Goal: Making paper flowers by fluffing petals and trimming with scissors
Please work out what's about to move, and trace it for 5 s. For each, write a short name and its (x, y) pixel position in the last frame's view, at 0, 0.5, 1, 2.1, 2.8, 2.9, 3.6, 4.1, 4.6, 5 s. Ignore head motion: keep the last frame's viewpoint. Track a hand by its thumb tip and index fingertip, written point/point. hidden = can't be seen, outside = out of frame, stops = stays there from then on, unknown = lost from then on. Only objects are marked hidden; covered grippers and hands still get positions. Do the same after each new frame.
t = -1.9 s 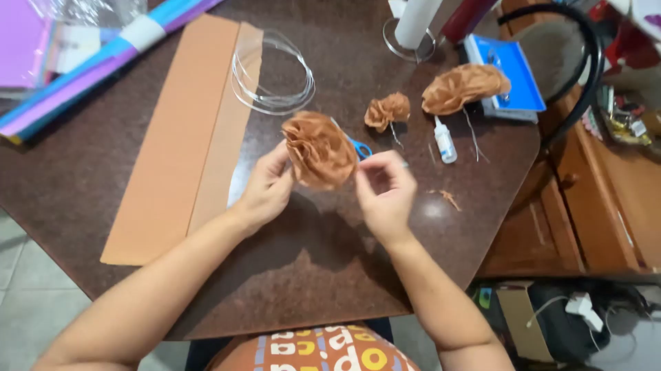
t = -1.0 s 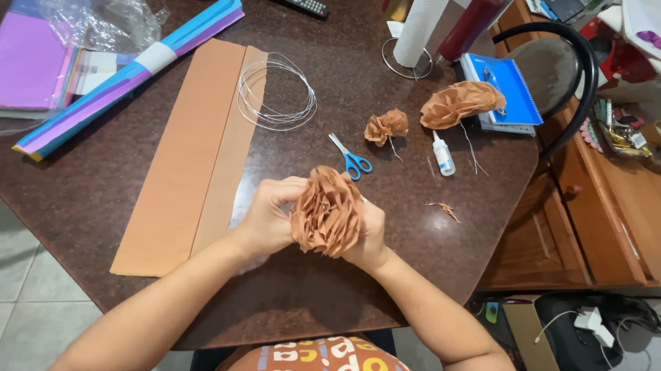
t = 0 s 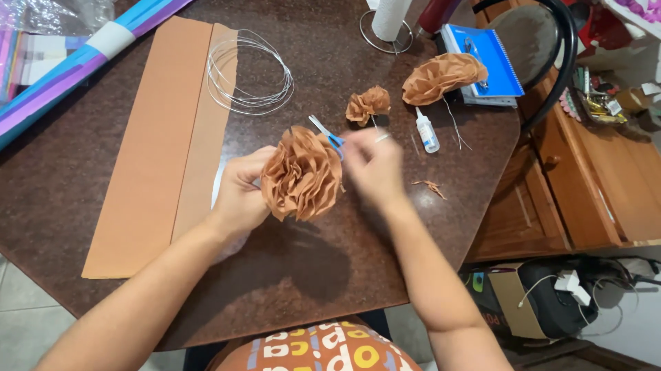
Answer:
large brown paper flower: (302, 175) (289, 153) (285, 155) (306, 186) (310, 187) (322, 190) (325, 207) (299, 164) (277, 143) (276, 144)
small brown paper flower: (368, 105) (388, 124) (362, 140) (334, 164) (325, 164) (334, 172) hidden hidden hidden hidden
left hand: (303, 188)/(294, 187) (299, 175)/(288, 175) (304, 173)/(286, 175) (313, 198)/(301, 198) (304, 200)/(301, 204) (296, 202)/(312, 184) (329, 220)/(318, 219) (312, 180)/(301, 189) (304, 154)/(292, 153) (302, 156)/(289, 147)
right hand: (345, 144)/(343, 141) (359, 136)/(376, 122) (342, 156)/(344, 150) (327, 186)/(329, 194) (314, 197)/(319, 202) (316, 198)/(320, 203) (326, 194)/(331, 196) (308, 190)/(310, 190) (298, 195)/(302, 181) (314, 185)/(309, 180)

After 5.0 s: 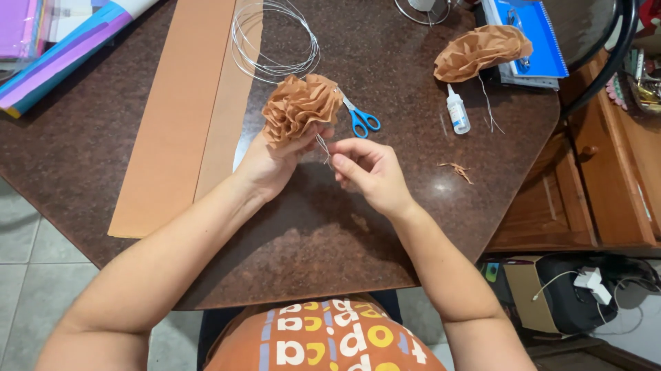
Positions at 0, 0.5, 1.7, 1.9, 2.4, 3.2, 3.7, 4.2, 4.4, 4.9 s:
large brown paper flower: (299, 110) (301, 116) (297, 109) (286, 101) (279, 99) (299, 104) (283, 92) (291, 99) stops
left hand: (325, 123)/(312, 114) (331, 132)/(315, 124) (323, 127)/(314, 117) (314, 119)/(302, 104) (304, 113)/(288, 101) (318, 126)/(304, 111) (304, 111)/(289, 96) (309, 124)/(295, 116) stops
right hand: (335, 156)/(329, 151) (338, 151)/(337, 150) (345, 133)/(346, 135) (317, 155)/(314, 157) (339, 139)/(333, 124) (333, 141)/(329, 151) (330, 149)/(329, 132) (308, 155)/(306, 151) (304, 157)/(310, 147) (328, 148)/(316, 153)

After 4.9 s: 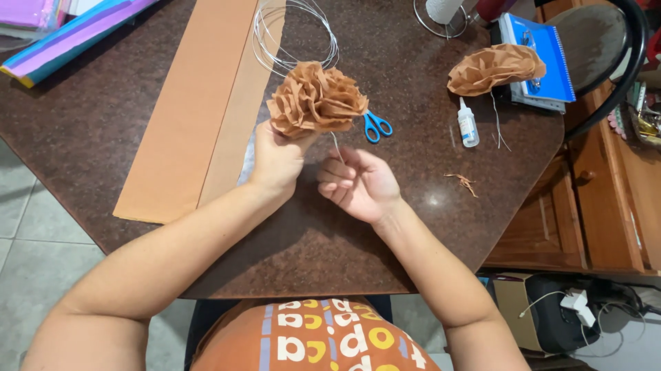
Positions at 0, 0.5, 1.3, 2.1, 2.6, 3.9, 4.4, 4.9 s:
large brown paper flower: (313, 100) (322, 107) (316, 97) (317, 97) (316, 98) (317, 101) (319, 98) (330, 108)
left hand: (326, 126)/(315, 111) (328, 132)/(326, 131) (330, 121)/(325, 114) (325, 122)/(314, 112) (335, 124)/(326, 113) (326, 124)/(317, 123) (329, 122)/(321, 115) (339, 137)/(332, 126)
right hand: (344, 148)/(333, 151) (330, 152)/(331, 150) (348, 148)/(341, 158) (318, 166)/(335, 138) (337, 151)/(327, 160) (331, 156)/(345, 144) (340, 147)/(335, 146) (338, 163)/(336, 174)

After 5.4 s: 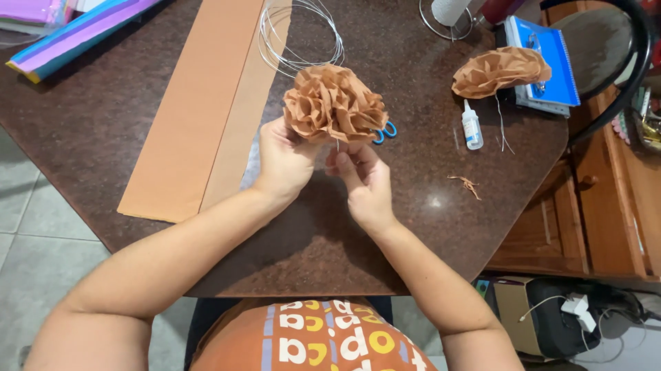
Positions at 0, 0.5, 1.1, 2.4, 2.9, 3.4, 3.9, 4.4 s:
large brown paper flower: (328, 105) (344, 159) (356, 158) (368, 160) (386, 141) (364, 136) (367, 139) (366, 132)
left hand: (338, 134)/(329, 125) (344, 165)/(333, 168) (359, 181)/(345, 158) (369, 189)/(368, 120) (348, 151)/(348, 152) (325, 103)/(325, 105) (360, 154)/(354, 155) (347, 141)/(337, 144)
right hand: (340, 154)/(333, 154) (362, 145)/(366, 164) (372, 150)/(371, 169) (381, 149)/(373, 164) (397, 135)/(389, 147) (369, 145)/(382, 170) (381, 148)/(381, 164) (381, 149)/(382, 152)

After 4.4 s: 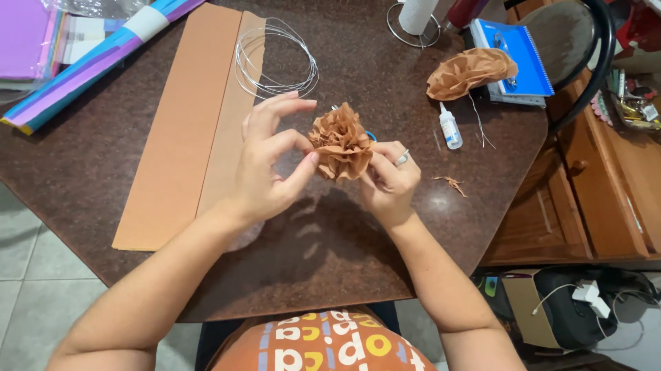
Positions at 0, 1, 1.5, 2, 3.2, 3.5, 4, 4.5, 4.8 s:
large brown paper flower: (338, 143) (330, 106) (307, 124) (306, 120) (296, 100) (299, 107) (292, 100) stops
blue-handled scissors: (369, 135) (369, 135) (369, 135) (369, 135) (375, 142) (349, 141) stops
left hand: (318, 153)/(309, 158) (319, 147)/(327, 142) (320, 140)/(316, 148) (323, 137)/(321, 150) (293, 117)/(293, 128) (295, 124)/(296, 134) (293, 112)/(298, 122) (295, 121)/(300, 133) (291, 117)/(295, 131)
right hand: (355, 157)/(358, 160) (334, 145)/(337, 138) (315, 161)/(317, 155) (311, 169)/(309, 166) (355, 159)/(373, 147) (338, 170)/(360, 158) (344, 165)/(360, 169) (333, 171)/(359, 164) (344, 164)/(360, 169)

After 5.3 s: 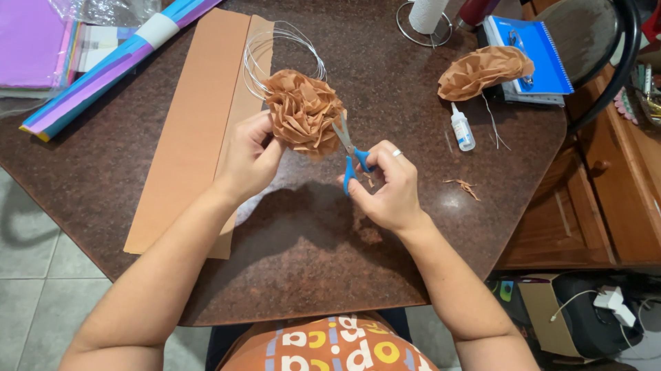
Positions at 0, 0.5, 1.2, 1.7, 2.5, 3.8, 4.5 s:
large brown paper flower: (303, 110) (306, 113) (303, 118) (306, 121) (308, 130) (331, 176) (333, 128)
blue-handled scissors: (351, 151) (348, 154) (343, 161) (343, 163) (366, 152) (383, 146) (383, 146)
left hand: (293, 126)/(295, 144) (286, 123)/(287, 144) (286, 123)/(291, 135) (287, 129)/(290, 135) (299, 149)/(308, 154) (335, 199)/(326, 187) (335, 149)/(331, 167)
right hand: (343, 173)/(364, 174) (348, 176)/(368, 171) (348, 173)/(368, 173) (346, 173)/(367, 176) (374, 165)/(379, 160) (323, 195)/(330, 190) (337, 175)/(330, 173)

